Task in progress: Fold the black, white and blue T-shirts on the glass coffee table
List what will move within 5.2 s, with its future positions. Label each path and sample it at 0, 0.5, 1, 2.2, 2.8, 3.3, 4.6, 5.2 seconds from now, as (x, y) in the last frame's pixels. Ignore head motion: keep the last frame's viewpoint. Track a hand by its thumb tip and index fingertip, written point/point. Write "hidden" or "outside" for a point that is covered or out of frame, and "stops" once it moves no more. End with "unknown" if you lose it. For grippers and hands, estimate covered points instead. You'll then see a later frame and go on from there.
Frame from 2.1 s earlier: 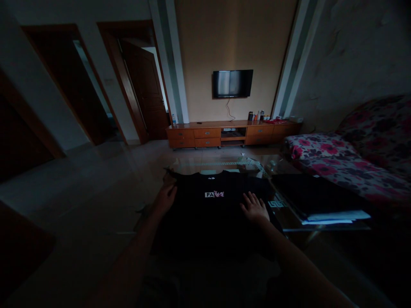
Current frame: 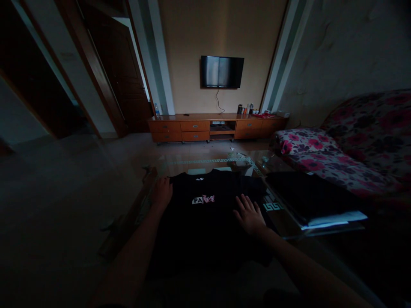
left hand: (172, 185)/(169, 179) (177, 188)/(170, 181) (177, 205)/(177, 196) (179, 214)/(175, 201) stops

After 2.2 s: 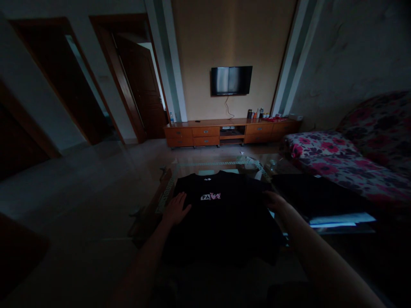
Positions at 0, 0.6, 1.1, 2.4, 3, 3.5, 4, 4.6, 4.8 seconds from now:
black T-shirt with chest logo: (215, 218) (213, 218) (212, 218) (213, 219) (212, 218) (210, 217) (210, 210) (213, 202) (214, 202)
right hand: (259, 185)/(261, 184) (246, 203)/(242, 202) (244, 193)/(243, 197) (237, 201)/(236, 198) (238, 197)/(237, 189) (228, 193)/(229, 185) (225, 185)/(228, 176) (227, 173)/(230, 169) (231, 173)/(233, 173)

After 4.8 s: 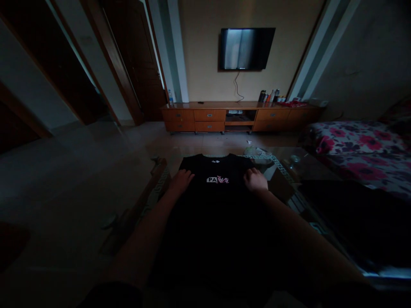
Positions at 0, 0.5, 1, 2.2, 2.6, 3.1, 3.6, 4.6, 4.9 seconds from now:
black T-shirt with chest logo: (218, 214) (221, 229) (221, 232) (221, 225) (223, 245) (222, 228) (223, 235) (223, 228) (223, 231)
left hand: (193, 175)/(190, 177) (183, 210)/(180, 195) (181, 241)/(180, 217) (177, 235)/(174, 218) outside/(190, 275) outside/(217, 268) outside/(218, 273) (208, 295)/(212, 270) (197, 304)/(205, 283)
right hand: (245, 174)/(247, 174) (262, 206)/(263, 193) (258, 241)/(263, 218) (263, 232)/(261, 219) outside/(247, 280) outside/(229, 280) (260, 301)/(245, 285) (256, 306)/(236, 280) (249, 306)/(236, 266)

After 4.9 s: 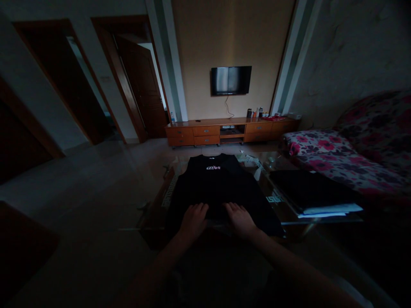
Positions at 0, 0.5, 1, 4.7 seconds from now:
left hand: (204, 219)/(208, 212) (190, 216)/(197, 212) (171, 207)/(177, 201) unknown
right hand: (229, 220)/(223, 206) (243, 209)/(237, 207) (266, 206)/(263, 201) (259, 194)/(260, 176)

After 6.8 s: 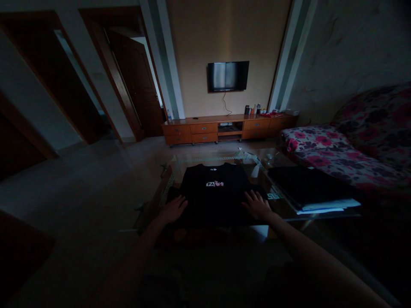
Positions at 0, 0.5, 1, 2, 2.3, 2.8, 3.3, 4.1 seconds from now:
left hand: (187, 205)/(187, 201) (199, 214)/(199, 200) (206, 219)/(205, 203) (184, 212)/(175, 198) (177, 213)/(173, 204) (214, 208)/(215, 194) (186, 198)/(180, 189) (185, 194)/(180, 184)
right hand: (243, 204)/(245, 193) (229, 204)/(229, 194) (225, 211)/(229, 197) (244, 206)/(249, 194) (250, 205)/(262, 195) (202, 199)/(204, 189) (232, 194)/(237, 184) (240, 188)/(248, 179)

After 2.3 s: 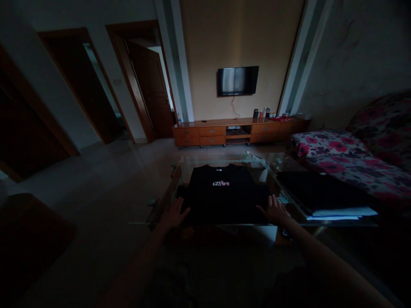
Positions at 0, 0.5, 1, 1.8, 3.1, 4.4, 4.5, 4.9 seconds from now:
left hand: (188, 209)/(184, 201) (222, 207)/(224, 194) (196, 197)/(191, 188) (196, 192)/(190, 183) (191, 198)/(189, 192) unknown
right hand: (258, 206)/(271, 197) (212, 197)/(213, 189) (240, 195)/(245, 185) (249, 189)/(256, 181) (250, 200)/(254, 190) (241, 166)/(243, 166) stops

